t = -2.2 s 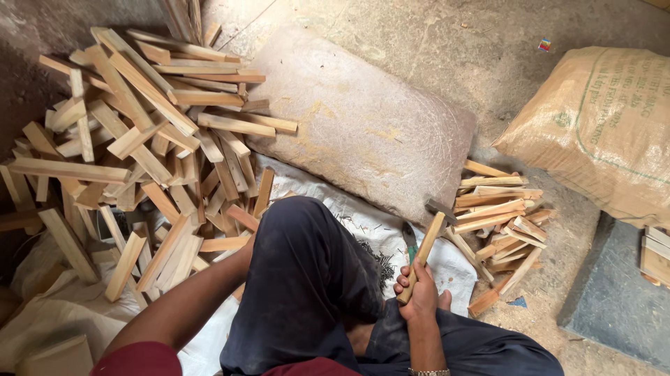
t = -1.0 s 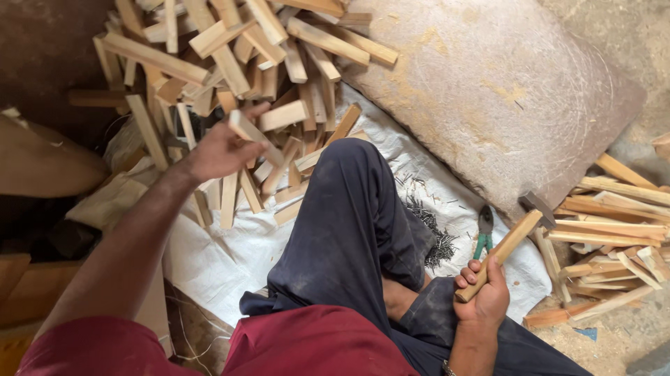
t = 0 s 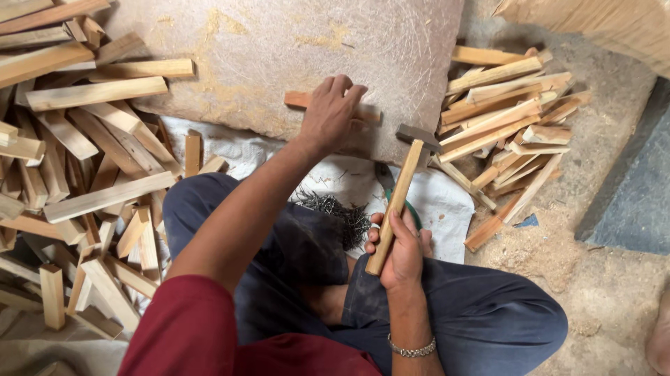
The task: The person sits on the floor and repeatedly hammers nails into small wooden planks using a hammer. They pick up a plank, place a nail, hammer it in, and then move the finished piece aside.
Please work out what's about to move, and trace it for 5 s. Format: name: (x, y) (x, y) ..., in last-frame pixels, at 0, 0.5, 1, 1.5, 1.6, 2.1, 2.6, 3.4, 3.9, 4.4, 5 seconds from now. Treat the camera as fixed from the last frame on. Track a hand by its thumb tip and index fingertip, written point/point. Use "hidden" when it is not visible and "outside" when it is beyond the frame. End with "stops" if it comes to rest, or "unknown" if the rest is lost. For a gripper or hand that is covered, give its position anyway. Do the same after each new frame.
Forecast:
wooden-handled hammer: (400, 196) (402, 191) (406, 195) (396, 201) (396, 200) (396, 201) (401, 199) (422, 145) (424, 149) (398, 192) (390, 187)
reddish-orange wooden plank: (332, 107) (337, 103) (337, 103) (337, 103) (337, 103) (337, 103) (337, 103) (338, 103) (341, 101) (340, 102) (358, 93)
left hand: (358, 120)/(360, 91) (355, 218)/(354, 213) (361, 194)/(358, 190) (362, 122)/(363, 120) (372, 107)/(370, 107) (366, 103)/(373, 103) (381, 107)/(381, 107) (382, 118)/(378, 72) (364, 112)/(372, 64) (371, 121)/(390, 95) (312, 79)/(307, 84)
right hand: (396, 209)/(390, 199) (398, 204)/(392, 199) (400, 211)/(395, 204) (387, 216)/(385, 204) (387, 216)/(384, 201) (387, 218)/(387, 200) (391, 215)/(407, 194) (393, 196)/(419, 170) (392, 197)/(416, 172) (379, 218)/(408, 193) (373, 211)/(395, 188)

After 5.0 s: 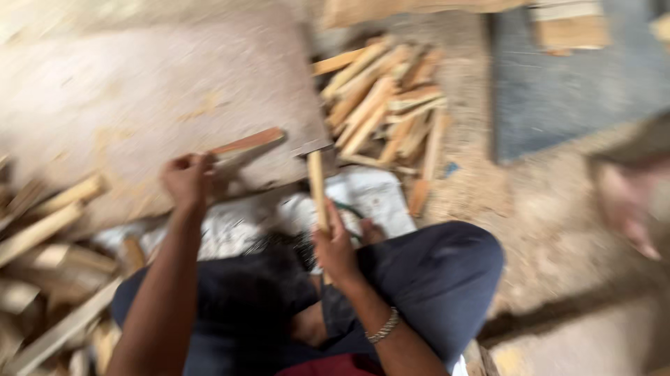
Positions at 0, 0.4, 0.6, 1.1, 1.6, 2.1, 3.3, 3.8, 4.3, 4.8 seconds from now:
wooden-handled hammer: (319, 204) (324, 200) (313, 170) (322, 198) (321, 199) (322, 200) (320, 206) (319, 199) (303, 176) (302, 164)
reddish-orange wooden plank: (241, 144) (230, 157) (230, 157) (230, 157) (230, 157) (230, 157) (230, 157) (224, 158) stops
left hand: (208, 149)/(207, 155) (265, 194)/(269, 193) (316, 249)/(311, 236) (321, 240)/(313, 237) (295, 212)/(293, 221) (288, 215)/(286, 218) (269, 143)/(270, 143) (274, 147)/(276, 145) (284, 150)/(254, 119) (280, 151)/(245, 118)
right hand: (314, 231)/(326, 201) (318, 224)/(331, 190) (310, 198)/(321, 165) (321, 229)/(333, 192) (316, 229)/(328, 195) (316, 228)/(330, 194) (314, 233)/(327, 202) (315, 227)/(327, 189) (310, 216)/(317, 181) (311, 208)/(314, 173)

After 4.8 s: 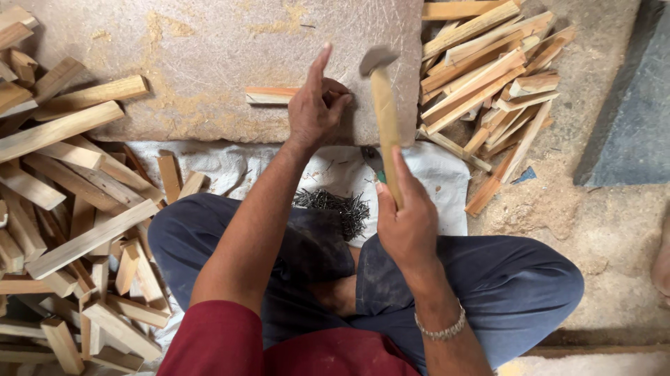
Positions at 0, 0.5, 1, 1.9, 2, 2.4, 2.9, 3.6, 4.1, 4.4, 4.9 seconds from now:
wooden-handled hammer: (388, 131) (385, 158) (372, 189) (384, 183) (385, 181) (385, 183) (381, 189) (390, 182) (389, 150) (396, 179) (387, 186)
pale cream wooden plank: (92, 238) (92, 238) (92, 238) (92, 238) (97, 231) (113, 192) (311, 78) (315, 104) stops
left hand: (347, 99)/(324, 49) (323, 89)/(316, 47) (281, 98)/(306, 52) (110, 186)/(120, 188) (118, 215)/(122, 208) (131, 195)/(133, 183) (312, 80)/(316, 71) (352, 211)/(349, 204) (363, 205)/(360, 202) (355, 177)/(356, 172) (346, 93)/(347, 89)
right hand: (382, 182)/(400, 145) (376, 203)/(393, 168) (365, 211)/(380, 182) (379, 201)/(386, 170) (380, 200)/(387, 169) (382, 203)/(393, 172) (375, 209)/(386, 177) (379, 206)/(397, 175) (376, 176)/(399, 140) (383, 205)/(404, 173) (378, 207)/(391, 178)

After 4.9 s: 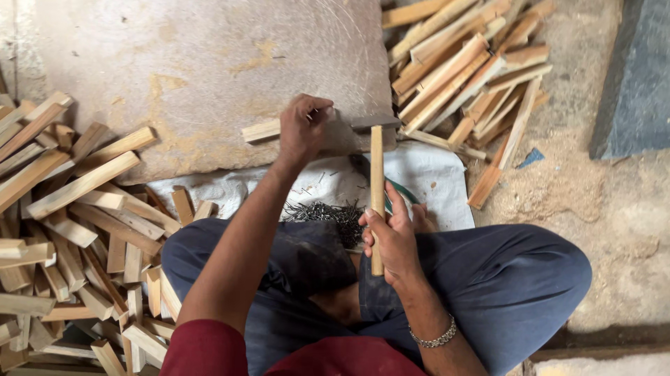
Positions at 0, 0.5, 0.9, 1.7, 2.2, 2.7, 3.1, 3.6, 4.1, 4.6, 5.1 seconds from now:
wooden-handled hammer: (377, 190) (376, 192) (377, 192) (365, 145) (372, 133) (372, 168) (379, 183) (378, 186) (367, 160) (379, 178) (380, 179)
pale cream wooden plank: (288, 125) (288, 125) (288, 125) (282, 124) (281, 125) (283, 125) (313, 101) (299, 120) (290, 128) stops
left hand: (327, 109)/(328, 106) (324, 109)/(329, 108) (328, 108)/(332, 106) (338, 115)/(316, 76) (329, 116)/(307, 75) (324, 115)/(313, 76) (329, 93)/(334, 70) (268, 117)/(248, 115) (356, 228)/(352, 216) stops
right hand: (367, 212)/(382, 182) (365, 214)/(382, 184) (366, 215)/(383, 185) (363, 196)/(378, 158) (369, 195)/(386, 160) (366, 213)/(381, 176) (369, 209)/(387, 175) (365, 214)/(384, 179) (359, 195)/(378, 157) (370, 208)/(390, 172) (367, 210)/(387, 173)

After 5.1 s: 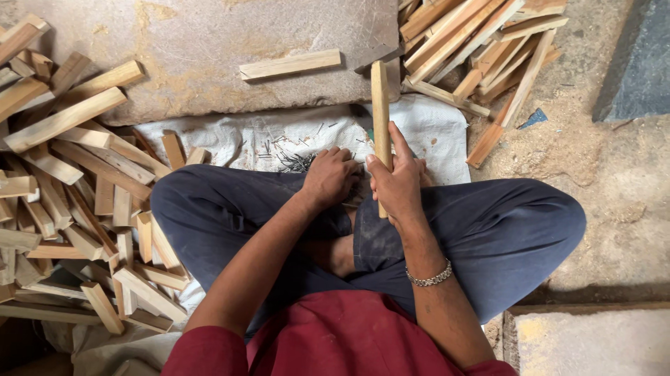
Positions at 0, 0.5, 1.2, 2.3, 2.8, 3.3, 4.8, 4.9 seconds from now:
wooden-handled hammer: (381, 127) (381, 129) (376, 126) (375, 116) (363, 92) (368, 91) (373, 148) (376, 148)
pale cream wooden plank: (290, 65) (290, 65) (290, 65) (286, 68) (289, 66) (291, 67) outside outside
left hand: (356, 180)/(354, 172) (341, 150)/(342, 145) (324, 71)/(324, 72) (331, 61)/(335, 55) (344, 65)/(313, 18) (342, 63)/(311, 14) (423, 22)/outside (389, 59)/(387, 30)
right hand: (367, 159)/(389, 122) (368, 159)/(389, 122) (360, 158)/(382, 124) (360, 154)/(383, 115) (362, 146)/(376, 101) (365, 143)/(383, 104) (360, 162)/(378, 132) (362, 163)/(379, 131)

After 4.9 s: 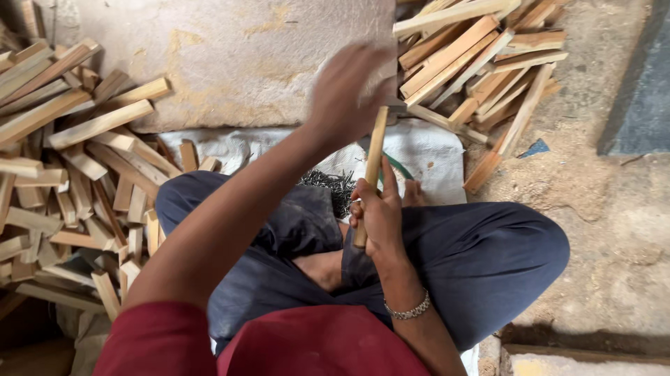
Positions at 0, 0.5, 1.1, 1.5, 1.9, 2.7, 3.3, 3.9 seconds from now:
wooden-handled hammer: (373, 167) (391, 144) stops
light tan wooden plank: (208, 165) (208, 165) (208, 165) (208, 165) (208, 165) (208, 165) (208, 165) (192, 140)
bunch of small dark nails: (330, 188) (330, 188) (327, 185) (333, 175) (331, 156) (339, 162) stops
left hand: (386, 85)/(383, 59) (290, 197)/(283, 183) (313, 191)/(302, 174) (322, 180)/(305, 160) (331, 167)/(319, 143) (315, 187)/(315, 185) (216, 136)/(204, 143) (204, 140)/(203, 140)
right hand: (358, 181)/(379, 152) (382, 171)/(404, 138) (356, 205)/(365, 165) (346, 196)/(354, 166) (338, 172)/(356, 147) (337, 195)/(332, 184) (372, 187)/(404, 146) (368, 176)/(385, 157)

